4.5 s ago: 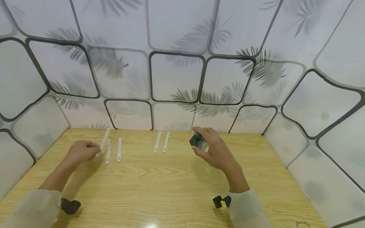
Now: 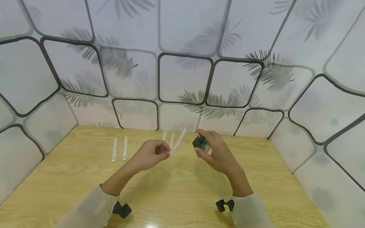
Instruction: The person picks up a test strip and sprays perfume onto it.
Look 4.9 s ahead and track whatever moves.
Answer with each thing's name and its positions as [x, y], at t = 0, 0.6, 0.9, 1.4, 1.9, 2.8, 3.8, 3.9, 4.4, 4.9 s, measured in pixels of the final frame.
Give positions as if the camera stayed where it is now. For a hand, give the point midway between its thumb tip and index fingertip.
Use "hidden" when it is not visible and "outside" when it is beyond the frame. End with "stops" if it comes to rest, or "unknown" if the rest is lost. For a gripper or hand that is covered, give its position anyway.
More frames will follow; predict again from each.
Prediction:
left hand: [170, 154] [175, 150] [177, 149] [179, 148] [180, 149] [177, 145] [150, 143] [147, 144] [129, 150] [117, 153]

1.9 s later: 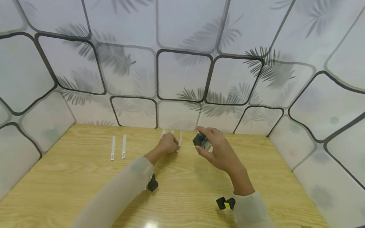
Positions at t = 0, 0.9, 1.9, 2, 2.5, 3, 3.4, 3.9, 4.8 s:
white paper test strip: [113, 148] [113, 148] [113, 148] [113, 148] [113, 148] [113, 148] [113, 148] [112, 148] [120, 141]
left hand: [179, 147] [176, 143] [149, 141] [146, 143] [128, 149] [115, 152] [114, 153] [110, 153] [111, 148]

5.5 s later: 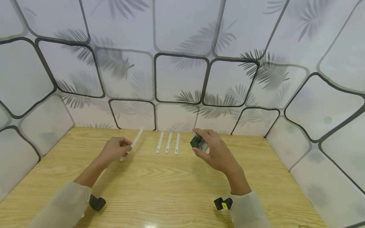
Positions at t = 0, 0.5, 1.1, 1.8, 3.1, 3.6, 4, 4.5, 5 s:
white paper test strip: [136, 139] [154, 138] [175, 133] [183, 139] [182, 139] [180, 140] [175, 136] [155, 137] [154, 140]
left hand: [132, 147] [151, 144] [167, 145] [173, 152] [173, 152] [172, 152] [168, 148] [152, 143] [150, 146]

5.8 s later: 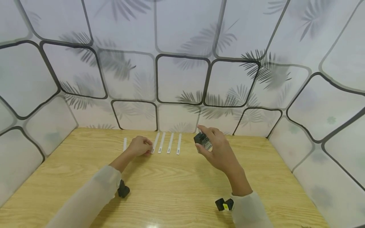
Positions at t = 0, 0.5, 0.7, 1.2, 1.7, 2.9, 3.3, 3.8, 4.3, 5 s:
white paper test strip: [125, 144] [125, 144] [125, 144] [125, 144] [125, 148] [128, 148] [130, 148] [135, 143] [141, 142] [155, 140]
left hand: [152, 146] [142, 144] [138, 145] [126, 153] [126, 154] [125, 155] [125, 156] [129, 149] [139, 146] [153, 146]

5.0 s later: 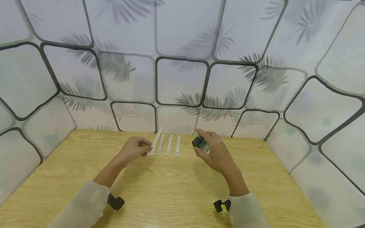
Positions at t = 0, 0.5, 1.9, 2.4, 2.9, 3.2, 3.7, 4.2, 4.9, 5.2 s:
dark glass perfume bottle: [200, 143] [199, 144] [198, 143] [197, 143] [197, 143] [197, 143] [197, 143] [197, 143] [194, 144] [191, 146]
white paper test strip: [156, 138] [167, 139] [181, 138] [182, 138] [182, 141] [182, 140] [184, 139] [182, 140] [166, 138] [157, 138]
left hand: [152, 147] [162, 148] [174, 151] [173, 152] [175, 153] [175, 153] [175, 152] [175, 153] [161, 146] [153, 144]
right hand: [195, 139] [194, 140] [193, 140] [193, 139] [192, 139] [192, 139] [192, 140] [192, 140] [188, 141] [186, 143]

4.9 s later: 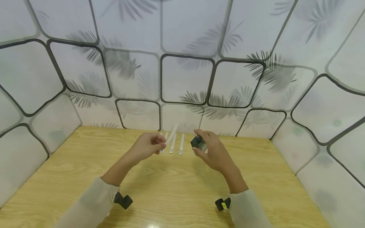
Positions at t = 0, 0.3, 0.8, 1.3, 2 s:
white paper test strip: [171, 136] [162, 136] [149, 138] [146, 139] [148, 142]
left hand: [165, 145] [158, 142] [147, 141] [145, 143] [146, 146]

